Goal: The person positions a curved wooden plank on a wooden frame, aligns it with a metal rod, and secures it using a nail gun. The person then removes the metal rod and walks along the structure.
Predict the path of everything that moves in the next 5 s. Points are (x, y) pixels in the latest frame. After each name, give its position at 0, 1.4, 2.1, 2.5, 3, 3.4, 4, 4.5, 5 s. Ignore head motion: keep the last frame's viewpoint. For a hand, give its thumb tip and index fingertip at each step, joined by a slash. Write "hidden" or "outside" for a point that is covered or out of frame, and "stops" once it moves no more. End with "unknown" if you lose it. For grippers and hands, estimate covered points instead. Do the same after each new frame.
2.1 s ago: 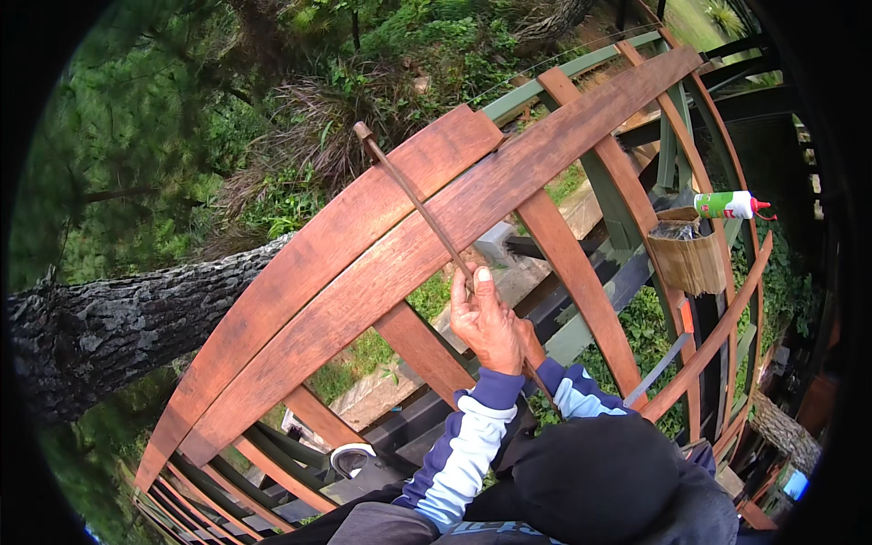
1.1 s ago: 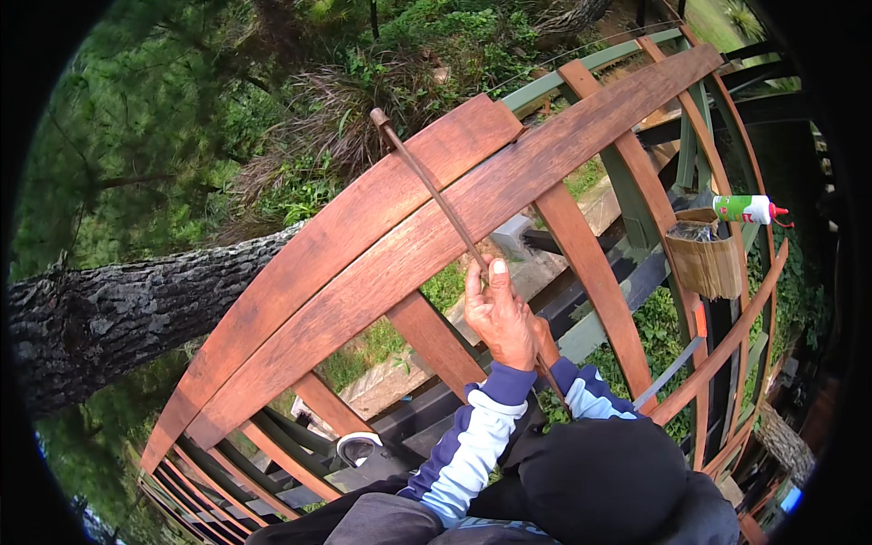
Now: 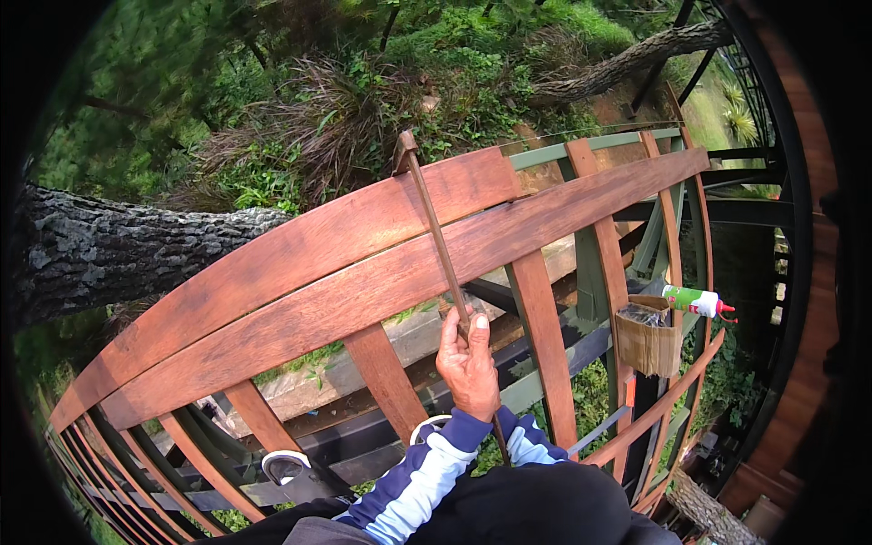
long metal bar clamp with red handle: (451, 279) (457, 304) (457, 299) (458, 298) (458, 295) (456, 296) (453, 296) (444, 290) (456, 294)
right hand: (448, 369)/(457, 358) (536, 204)/(521, 192) (533, 197)/(524, 188) (493, 305)/(497, 294) (456, 354)/(456, 346) (451, 358)/(451, 350) (453, 360)/(454, 352) (442, 364)/(451, 368) (461, 352)/(452, 345)

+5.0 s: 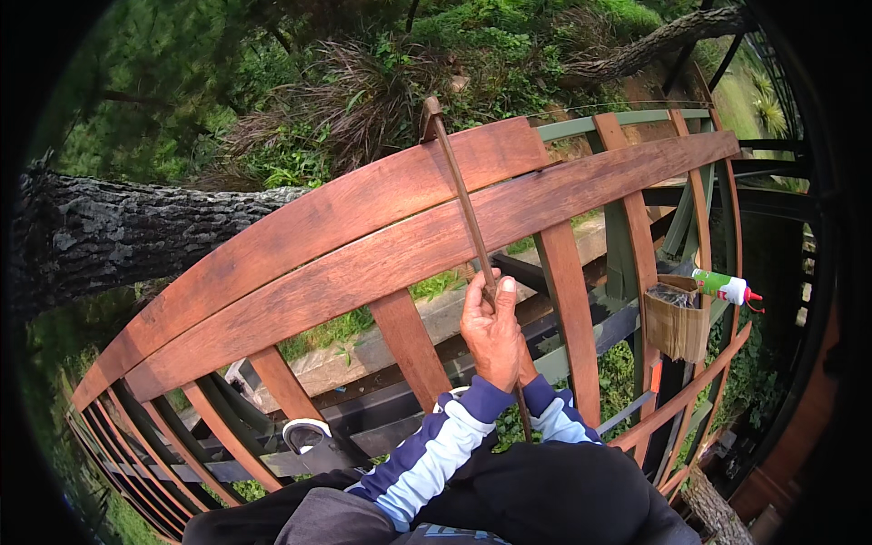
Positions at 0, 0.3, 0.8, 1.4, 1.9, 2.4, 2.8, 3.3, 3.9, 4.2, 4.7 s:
long metal bar clamp with red handle: (484, 262) (493, 255) (501, 250) (481, 255) (477, 255) (474, 256) (485, 254) stops
small thin spacer stick: hidden hidden hidden hidden hidden hidden hidden (540, 162) (554, 168) (562, 175) (571, 176)
left hand: (507, 281)/(498, 272) (513, 280)/(502, 269) (518, 278)/(503, 263) (506, 282)/(496, 268) (500, 278)/(499, 276) (495, 276)/(493, 276) (453, 273)/(439, 251) (424, 277)/(389, 210) (390, 305)/(343, 231) (391, 307)/(347, 240) (395, 308)/(354, 240)
right hand: (488, 324)/(480, 317) (496, 315)/(490, 305) (511, 313)/(495, 302) (491, 317)/(480, 312) (487, 318)/(477, 314) (481, 319)/(471, 325) (561, 222)/(564, 206) (549, 164)/(542, 153) (570, 169)/(569, 161) (574, 171)/(572, 162) (579, 174)/(578, 161)

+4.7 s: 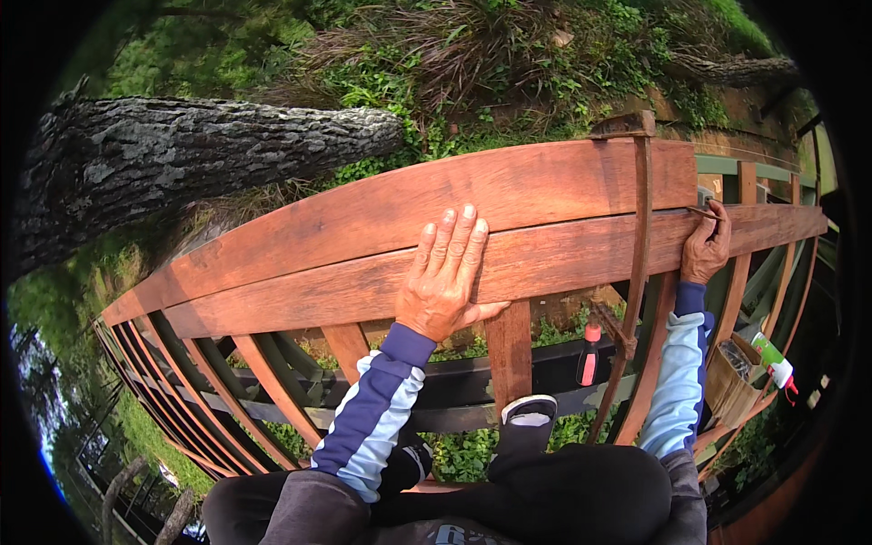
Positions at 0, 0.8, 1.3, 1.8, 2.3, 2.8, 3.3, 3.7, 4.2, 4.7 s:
long metal bar clamp with red handle: (638, 277) (638, 277) (638, 277) (638, 277) (638, 277) (615, 297) (612, 293) (616, 300) (618, 304) (624, 315)
left hand: (502, 303)/(479, 222) (510, 297)/(487, 212) (504, 289)/(482, 208) (492, 280)/(471, 203) (489, 279)/(472, 204) unknown
right hand: (711, 215)/(713, 201) (707, 212)/(714, 197) (679, 241)/(692, 214) (666, 239)/(684, 211) (673, 257)/(681, 238) (562, 341)/(567, 331) (559, 339)/(567, 312) (559, 344)/(563, 316) (564, 337)/(570, 309) (558, 341)/(559, 334)

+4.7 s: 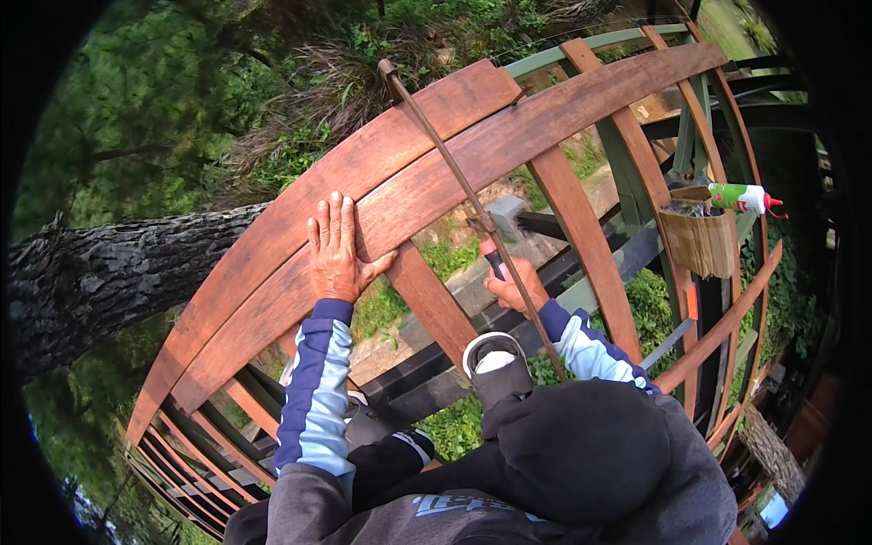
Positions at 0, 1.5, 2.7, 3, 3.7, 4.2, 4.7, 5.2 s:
right hand: (486, 282)/(487, 277) (532, 91)/(531, 88) (528, 94)/(528, 88) (537, 94)/(546, 82) (370, 252)/(351, 241) (395, 255)/(373, 245) (409, 257)/(365, 244) (418, 278)/(364, 251)

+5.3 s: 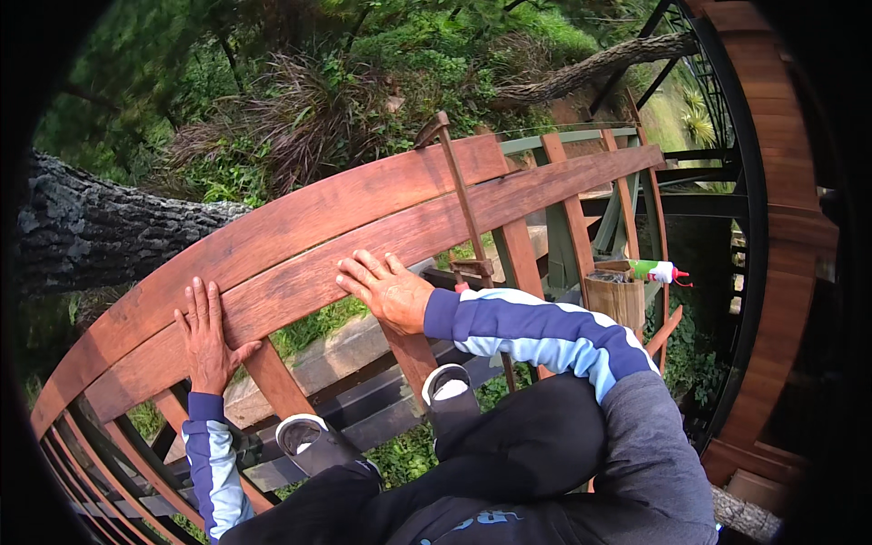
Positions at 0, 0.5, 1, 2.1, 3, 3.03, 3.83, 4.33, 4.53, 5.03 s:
left hand: (261, 344)/(210, 284) (251, 342)/(219, 281) (257, 339)/(223, 281) (289, 326)/(242, 268) unknown
right hand: (382, 311)/(341, 274) (365, 311)/(330, 274) (364, 310)/(331, 274) (399, 294)/(357, 259) (407, 291)/(363, 259) unknown

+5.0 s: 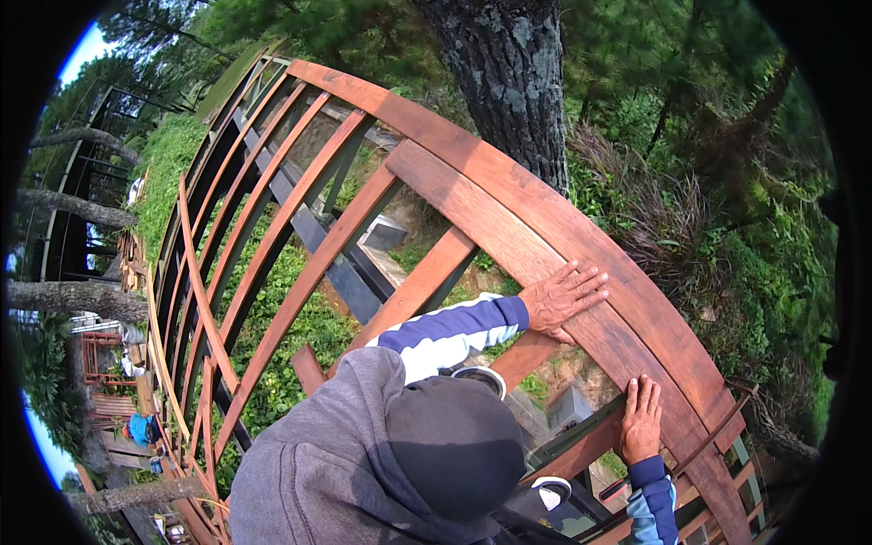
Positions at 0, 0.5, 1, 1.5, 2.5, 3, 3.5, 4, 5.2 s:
left hand: (566, 347)/(605, 292) (565, 346)/(606, 292) (570, 347)/(605, 292) (571, 348)/(604, 291) (558, 330)/(580, 280) (507, 259)/(507, 275) (543, 311)/(548, 274) (520, 288)/(508, 279) (457, 212)/(459, 220)

